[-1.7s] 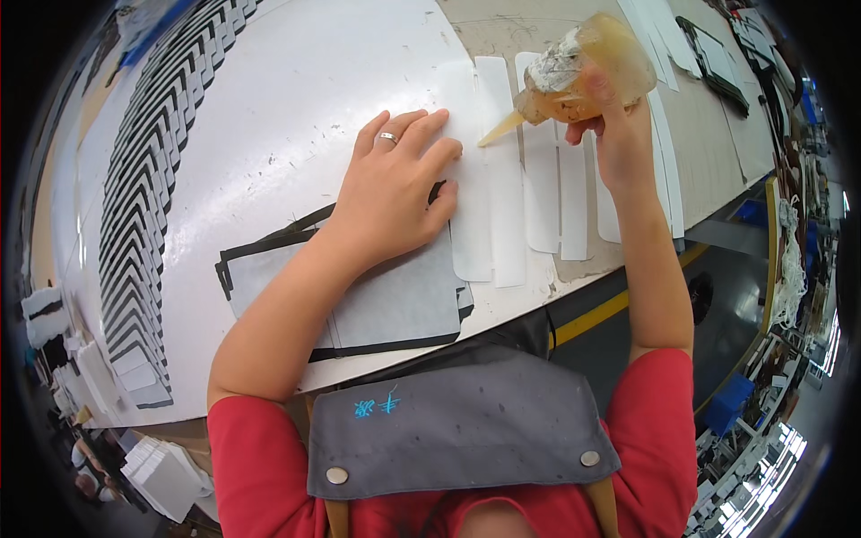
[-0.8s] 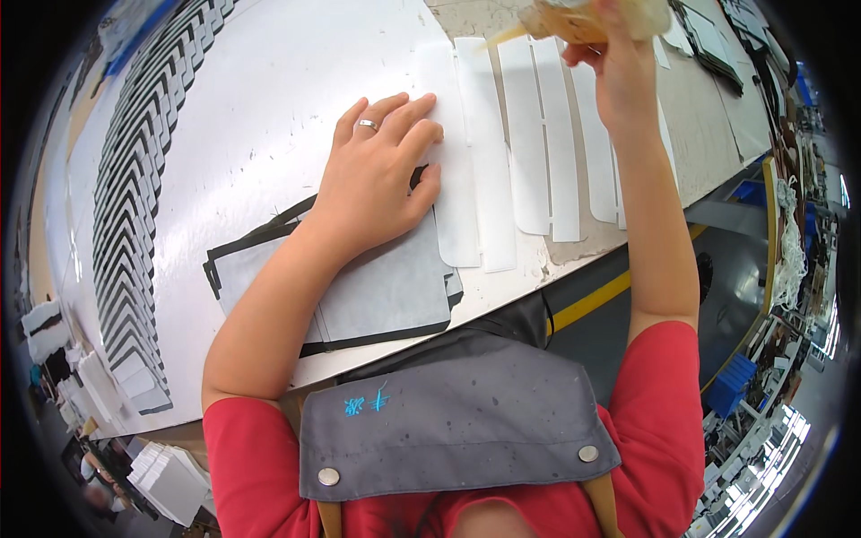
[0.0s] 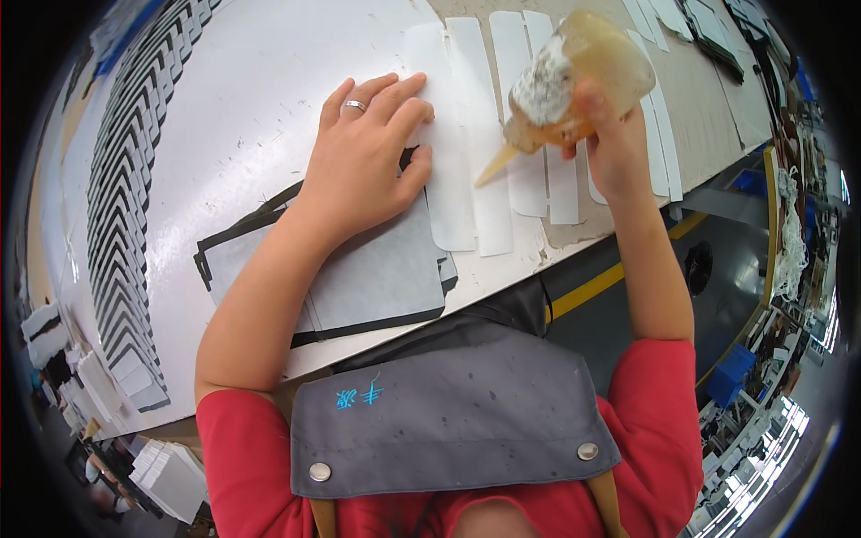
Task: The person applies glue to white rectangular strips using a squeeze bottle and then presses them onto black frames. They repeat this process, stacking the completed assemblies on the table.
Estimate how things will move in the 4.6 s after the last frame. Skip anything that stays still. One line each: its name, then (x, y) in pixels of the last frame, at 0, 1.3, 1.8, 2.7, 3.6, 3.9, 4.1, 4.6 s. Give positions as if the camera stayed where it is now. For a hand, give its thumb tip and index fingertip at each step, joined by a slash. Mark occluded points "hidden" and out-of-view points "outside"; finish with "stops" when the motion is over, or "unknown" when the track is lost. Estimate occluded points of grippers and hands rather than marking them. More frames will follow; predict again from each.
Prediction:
glue squeeze bottle: (579, 83) outside (593, 41) (628, 10) (640, 94) (650, 113) (650, 33) (622, 21)
left hand: (412, 146)/(420, 119) (412, 150)/(426, 120) (413, 148)/(428, 115) (466, 118)/(465, 100) (490, 136)/(502, 110) (489, 136)/(500, 110) (487, 137)/(500, 110) (487, 143)/(504, 113)
right hand: (578, 90)/(557, 74) outside (600, 34)/(588, 25) outside (649, 94)/(625, 82) (683, 118)/(641, 98) (672, 13)/(649, 4) outside

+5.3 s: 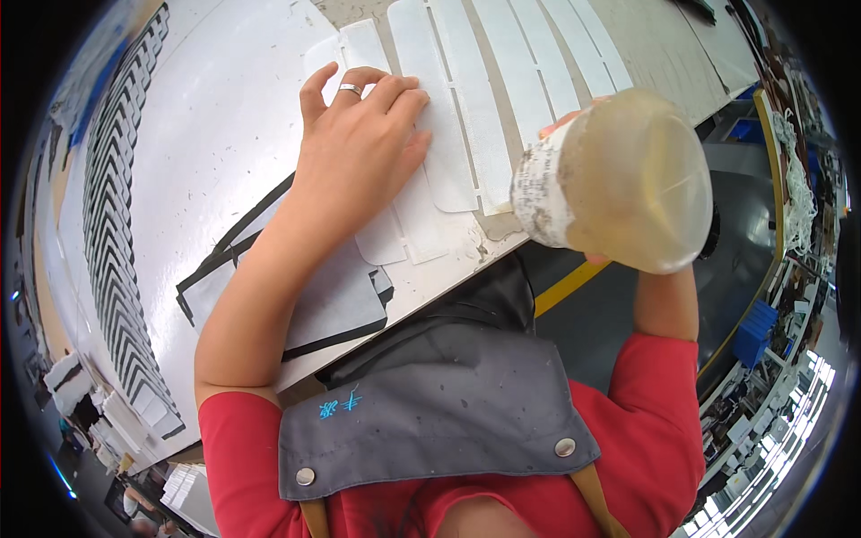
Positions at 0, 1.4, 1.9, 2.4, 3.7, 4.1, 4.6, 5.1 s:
glue squeeze bottle: (616, 182) (581, 7) (609, 108) outside outside outside (648, 79) (698, 153)
left hand: (412, 131)/(419, 103) (407, 139)/(421, 109) (417, 123)/(415, 111) (495, 122)/(490, 100) (484, 127)/(506, 116) (486, 131)/(508, 119) (483, 124)/(506, 111) (484, 120)/(504, 111)
right hand: (579, 253)/(599, 98) (590, 1)/(574, 2) (637, 104)/(601, 88) outside outside outside (657, 92)/(644, 64) (685, 195)/(707, 117)

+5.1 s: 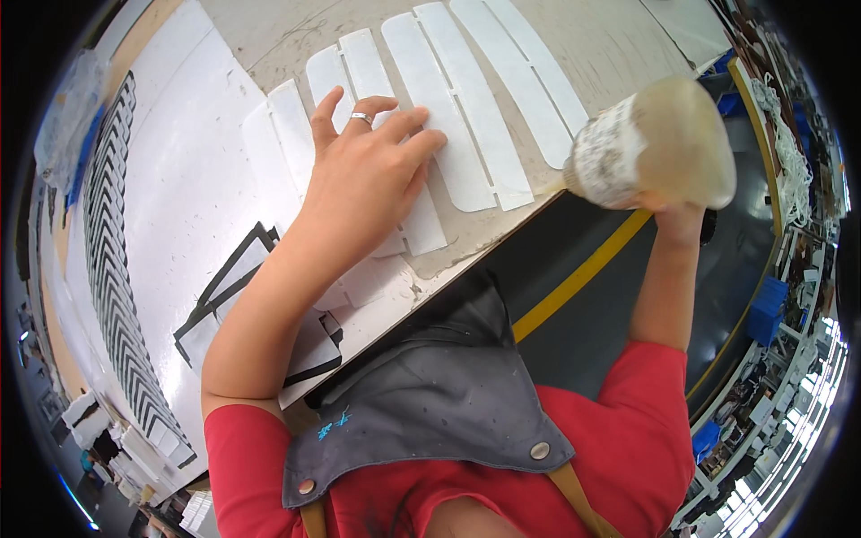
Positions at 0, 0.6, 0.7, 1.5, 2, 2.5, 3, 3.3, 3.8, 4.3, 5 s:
glue squeeze bottle: (648, 148) outside outside (599, 60) (620, 2) outside (612, 25) (643, 74) outside outside (686, 134)
right hand: (633, 201)/(659, 102) outside outside (613, 59)/(595, 50) outside outside (628, 21)/(612, 10) (659, 75)/(632, 59) outside outside (659, 178)/(692, 96)

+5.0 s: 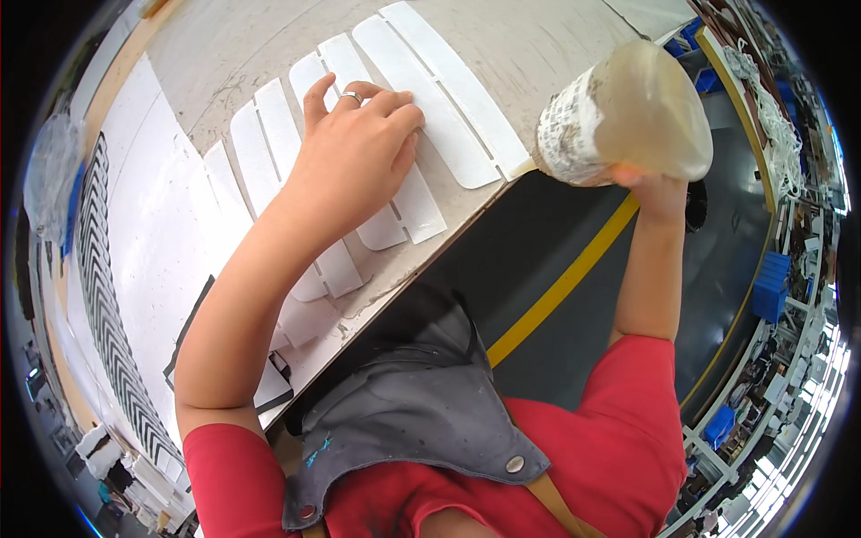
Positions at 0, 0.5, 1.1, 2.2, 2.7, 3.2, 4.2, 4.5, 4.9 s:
glue squeeze bottle: (622, 118) outside outside (627, 95) (547, 43) (543, 46) (554, 56) stops
white slotted strip: (231, 215) (231, 215) (231, 215) (231, 215) (231, 215) (231, 215) (146, 320) (171, 348) (156, 354)
left hand: (402, 136)/(408, 125) (399, 143)/(409, 129) (407, 146)/(412, 135) (406, 124)/(402, 123) (268, 193)/(263, 176) (285, 347)/(270, 330) (140, 399)/(126, 382) (155, 439)/(141, 418) (155, 447)/(139, 429)
right hand: (592, 178)/(626, 70) outside outside (655, 89)/(635, 77) (545, 41)/(571, 29) (471, 116)/(481, 79) (234, 267)/(241, 197) (197, 277)/(208, 220) (187, 289)/(189, 234)

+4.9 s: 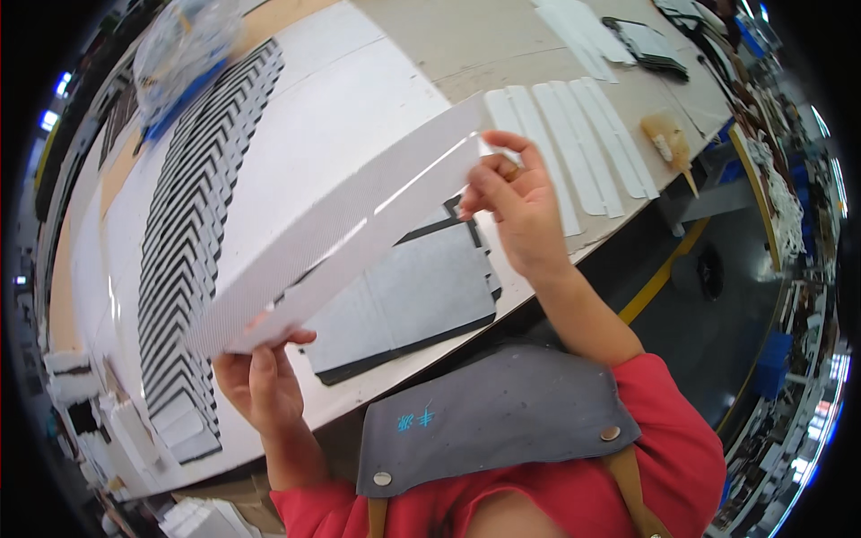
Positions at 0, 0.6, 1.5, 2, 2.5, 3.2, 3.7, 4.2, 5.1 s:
white slotted strip: (347, 229) (386, 290) (380, 289) (378, 290) (378, 288) (383, 287) (379, 286) (385, 288) (372, 286)
left hand: (257, 351)/(239, 318) (323, 351)/(315, 331) (310, 349)/(314, 318) (311, 349)/(313, 317) (308, 347)/(313, 317) (313, 341)/(313, 308) (337, 327)/(342, 297) (368, 322)/(377, 296) (362, 323)/(362, 310)
right hand: (475, 171)/(483, 138) (492, 282)/(475, 255) (484, 283)/(463, 256) (479, 284)/(457, 253) (478, 287)/(462, 242) (485, 264)/(464, 232) (448, 255)/(426, 238) (399, 255)/(389, 245) (413, 292)/(383, 277)

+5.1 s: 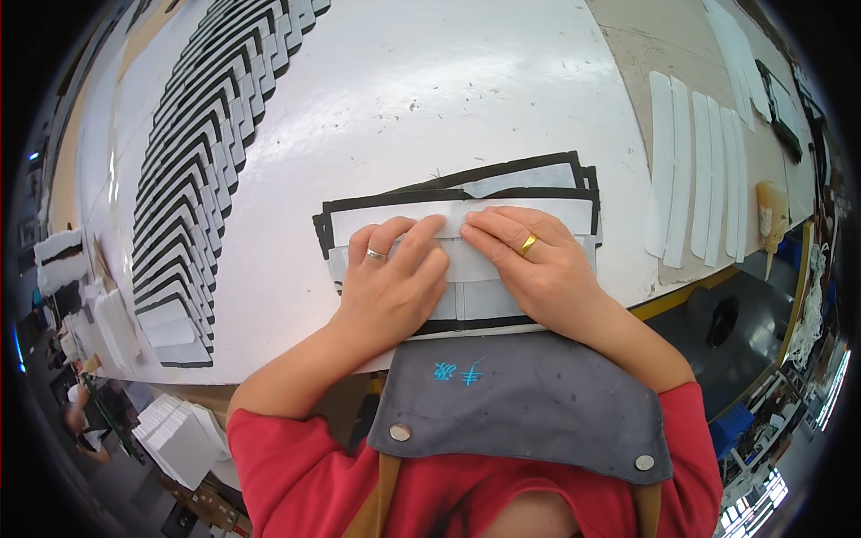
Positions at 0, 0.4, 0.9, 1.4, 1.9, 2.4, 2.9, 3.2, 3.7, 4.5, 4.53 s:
white slotted strip: (457, 235) (471, 250) (479, 263) (439, 275) (485, 289) outside outside outside outside hidden hidden
gray panel with black frame: (459, 269) (459, 269) (459, 269) (452, 271) (473, 276) (493, 13) outside outside outside hidden hidden
left hand: (423, 267)/(431, 255) (424, 262)/(429, 254) (396, 259)/(396, 233) (328, 237)/(303, 196) (341, 236)/(299, 169) (358, 42)/outside outside outside outside (496, 65)/(514, 54) (484, 71)/(503, 58)
right hand: (502, 258)/(475, 230) (490, 258)/(447, 227) (541, 233)/(528, 179) (563, 199)/(561, 187) (573, 185)/(569, 174) (595, 36)/(588, 13) outside outside outside (637, 99)/(644, 101) (638, 97)/(645, 99)

